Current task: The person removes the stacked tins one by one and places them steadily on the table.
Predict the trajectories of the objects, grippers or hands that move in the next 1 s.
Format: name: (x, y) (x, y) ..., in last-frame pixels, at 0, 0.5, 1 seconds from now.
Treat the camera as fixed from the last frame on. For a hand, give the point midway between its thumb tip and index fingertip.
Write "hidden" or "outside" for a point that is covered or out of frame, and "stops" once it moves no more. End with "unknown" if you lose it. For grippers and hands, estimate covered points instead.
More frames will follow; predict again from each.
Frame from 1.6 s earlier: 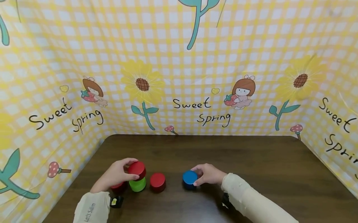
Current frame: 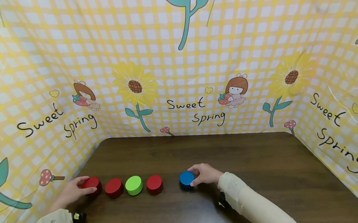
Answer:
blue round tin: (187, 180) (187, 180) (178, 179)
right hand: (183, 177) (181, 177) (172, 177)

